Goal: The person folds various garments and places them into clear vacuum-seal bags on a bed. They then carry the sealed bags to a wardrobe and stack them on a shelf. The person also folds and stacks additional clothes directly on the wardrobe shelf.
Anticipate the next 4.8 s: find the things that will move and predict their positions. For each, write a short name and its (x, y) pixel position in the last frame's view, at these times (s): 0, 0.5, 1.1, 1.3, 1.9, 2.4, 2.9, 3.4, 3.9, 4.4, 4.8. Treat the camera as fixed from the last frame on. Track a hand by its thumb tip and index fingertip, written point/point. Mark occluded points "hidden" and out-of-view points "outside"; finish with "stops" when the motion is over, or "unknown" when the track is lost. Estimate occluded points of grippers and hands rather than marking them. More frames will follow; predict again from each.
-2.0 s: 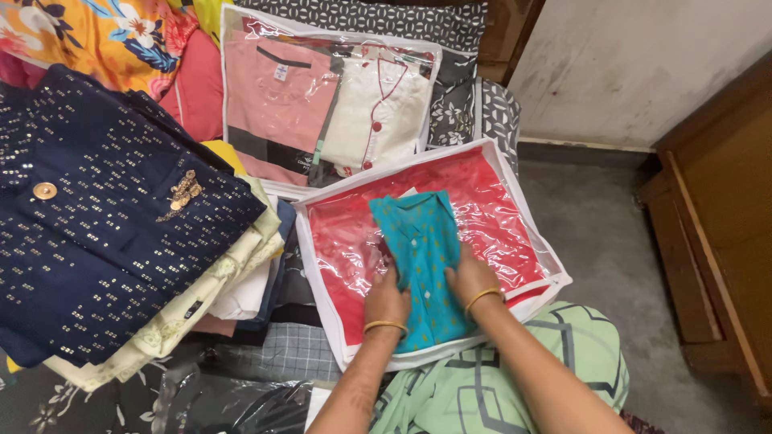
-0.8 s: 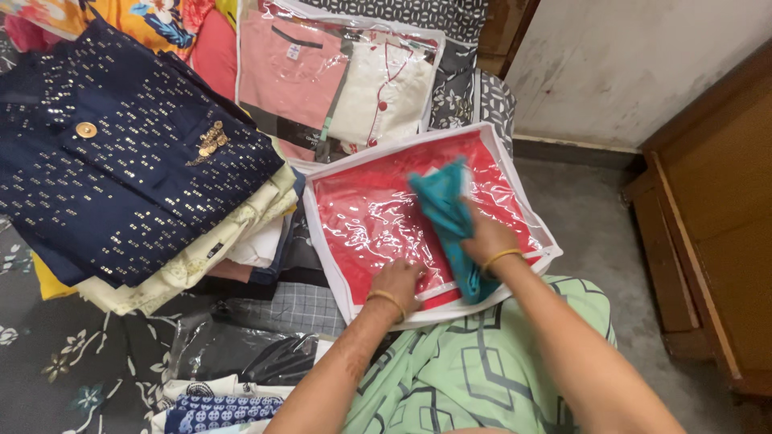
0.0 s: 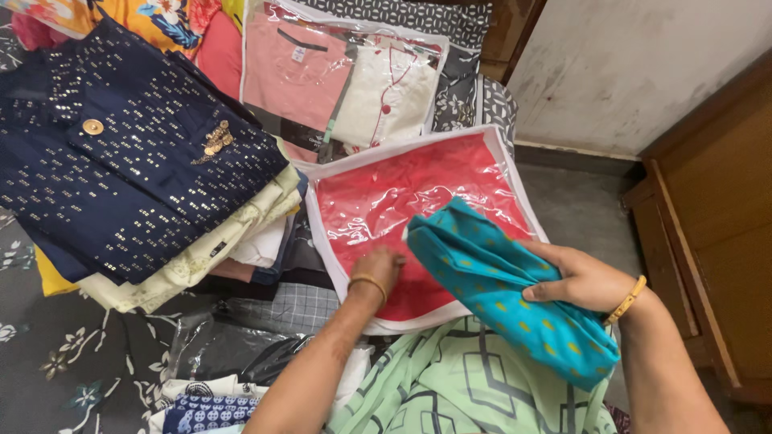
teal dotted shirt: (509, 287) (458, 261) (349, 187) (353, 194) (356, 188) (360, 162) (372, 205) (360, 230) (358, 216) (331, 216) (331, 216)
clear storage bag with red base: (422, 227) (435, 204) (408, 191) (406, 185) (411, 173) (411, 175) (430, 220) (423, 239) (427, 224) (411, 243) (411, 243)
left hand: (400, 260)/(397, 262) (410, 213)/(415, 199) (416, 265)/(429, 239) (406, 263)/(415, 237) (384, 256)/(396, 233) (385, 249)/(395, 225) (367, 239)/(386, 222) (390, 290)/(401, 274) (390, 294)/(399, 278) (301, 258)/(294, 246) (158, 292)/(156, 282)
right hand: (527, 296)/(504, 245) (469, 267)/(457, 218) (362, 235)/(375, 195) (379, 218)/(397, 196) (387, 220)/(400, 197) (421, 273)/(426, 247) (403, 316)/(401, 313) (401, 322)/(394, 307) (388, 284)/(384, 258) (385, 347)/(387, 329) (292, 277)/(281, 265)

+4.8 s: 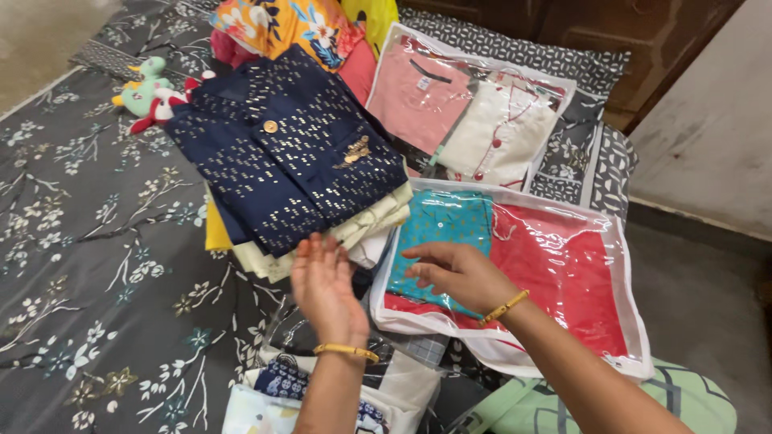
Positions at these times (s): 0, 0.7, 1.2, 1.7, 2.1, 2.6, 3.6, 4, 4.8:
navy sequined vest: (289, 149) (302, 132) (397, 191) (494, 311) (498, 311) (504, 309) (646, 271) (578, 311) (588, 269)
clear storage bag with red base: (513, 275) (513, 275) (513, 275) (513, 275) (513, 275) (513, 275) (513, 275) (563, 261) (642, 260)
left hand: (310, 250)/(305, 242) (313, 184)/(313, 184) (423, 238)/(410, 229) (478, 348)/(465, 331) (448, 292)/(442, 284) (504, 296)/(487, 278) (483, 325)/(511, 299) (501, 225)/(493, 218) (564, 265)/(582, 259)
right hand: (418, 270)/(406, 257) (428, 277)/(416, 266) (539, 209)/(472, 217) (524, 309)/(515, 302) (538, 315)/(535, 299) (535, 310)/(549, 279) (655, 288)/(649, 271) (604, 334)/(591, 285) (590, 267)/(622, 227)

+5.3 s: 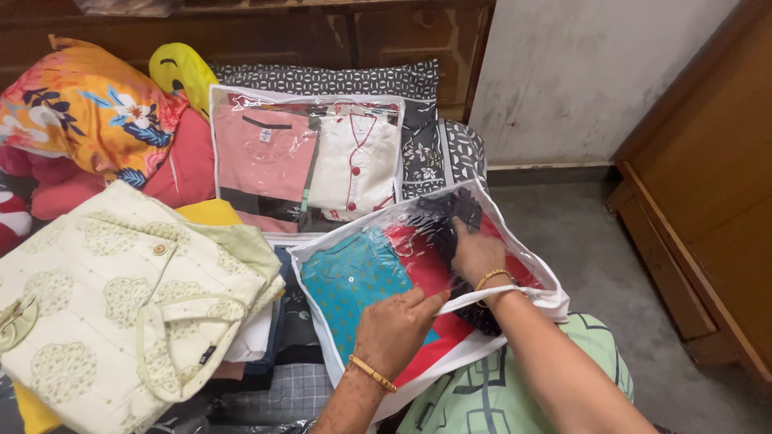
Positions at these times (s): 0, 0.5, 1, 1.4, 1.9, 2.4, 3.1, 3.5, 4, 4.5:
navy sequined vest: (458, 247) (458, 260) (448, 263) (444, 261) (446, 260) (451, 267) stops
cream and green patterned vest: (127, 301) (127, 301) (127, 301) (127, 301) (127, 301) (127, 301) (113, 311) (124, 311) (257, 289) (405, 285)
left hand: (432, 311)/(444, 295) (431, 317)/(444, 306) (460, 326)/(466, 316) (463, 336)/(468, 323) (463, 338)/(470, 328) (452, 356)/(451, 322) outside (97, 408)/(96, 384) (231, 356)/(216, 308) (404, 339)/(386, 315)
right hand: (463, 258)/(460, 217) (407, 321)/(411, 284) (468, 320)/(493, 297) (473, 277)/(517, 253) (493, 256)/(500, 239) (424, 388)/(411, 368) (263, 284)/(275, 260) (232, 281)/(239, 276) (326, 284)/(317, 260) (459, 315)/(440, 272)

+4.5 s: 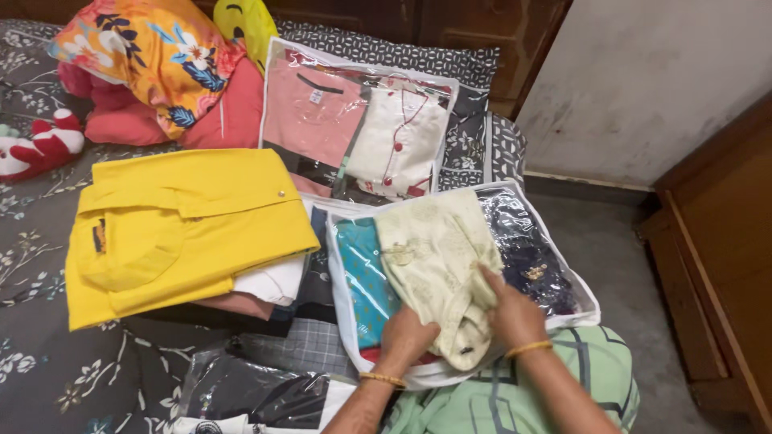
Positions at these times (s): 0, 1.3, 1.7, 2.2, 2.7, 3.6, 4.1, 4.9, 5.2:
cream and green patterned vest: (440, 271) (507, 273) (544, 343) (526, 375) (482, 294) (389, 259) (396, 261) (392, 269) (390, 275)
clear storage bag with red base: (458, 280) (433, 272) (450, 258) (461, 258) (462, 275) (466, 266) (463, 268) (460, 269) (458, 270)
left hand: (435, 322)/(418, 296) (429, 349)/(435, 333) (423, 261)/(410, 259) (429, 225)/(424, 223) (456, 287)/(464, 269) (444, 325)/(450, 305) (399, 332)/(410, 309) (424, 347)/(434, 318) (426, 358)/(433, 316)
right hand: (493, 310)/(481, 264) (554, 320)/(560, 290) (644, 417)/(640, 366) outside/(614, 389) (514, 338)/(519, 308) (426, 316)/(428, 280) (410, 337)/(403, 301) (411, 311)/(412, 278) (427, 318)/(428, 284)

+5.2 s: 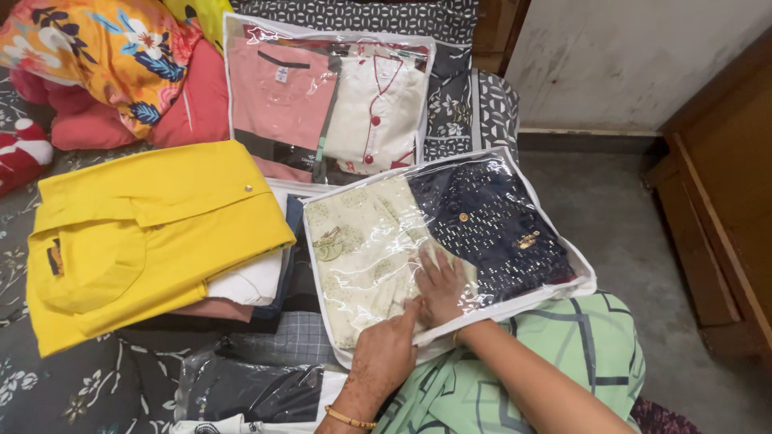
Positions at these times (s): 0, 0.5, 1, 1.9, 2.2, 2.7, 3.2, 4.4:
cream and green patterned vest: (374, 259) (351, 224) stops
yellow collared kurta: (154, 237) (154, 237) (154, 237) (330, 309) (364, 348) (370, 322) (444, 255) (412, 272)
left hand: (412, 342)/(418, 299) (367, 294)/(362, 277) (247, 268)/(259, 251) (365, 341)/(373, 326) (357, 397)/(368, 372) (326, 320)/(314, 300) (448, 155)/(455, 103) (394, 302)/(367, 289)
right hand: (414, 300)/(414, 265) (409, 357)/(398, 340) (342, 319)/(333, 300) (431, 245)/(394, 259) (434, 266)/(413, 282) (412, 278)/(406, 266) (388, 337)/(384, 328) (447, 256)/(450, 252)

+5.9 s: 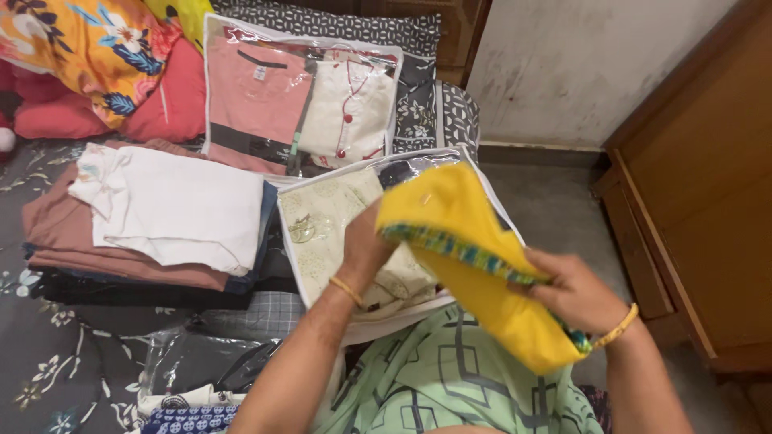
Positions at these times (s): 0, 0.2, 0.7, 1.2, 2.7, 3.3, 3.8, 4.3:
yellow collared kurta: (482, 263) (460, 323) (419, 198) (452, 191) (453, 210) (454, 213) (446, 205) (463, 204)
clear storage bag with red base: (392, 241) (408, 235) (407, 230) (400, 228) (406, 209) (406, 212) (401, 217) (412, 221)
left hand: (406, 218)/(405, 198) (413, 203)/(412, 195) (427, 220)/(434, 202) (439, 258)/(448, 239) (440, 274)/(447, 256) (441, 279)/(446, 262) stops
right hand: (519, 288)/(506, 256) (507, 336)/(484, 299) (438, 228)/(432, 217) (468, 203)/(466, 185) (447, 180)/(471, 164) (447, 189)/(472, 170) (462, 224)/(497, 206) (426, 244)/(424, 219)

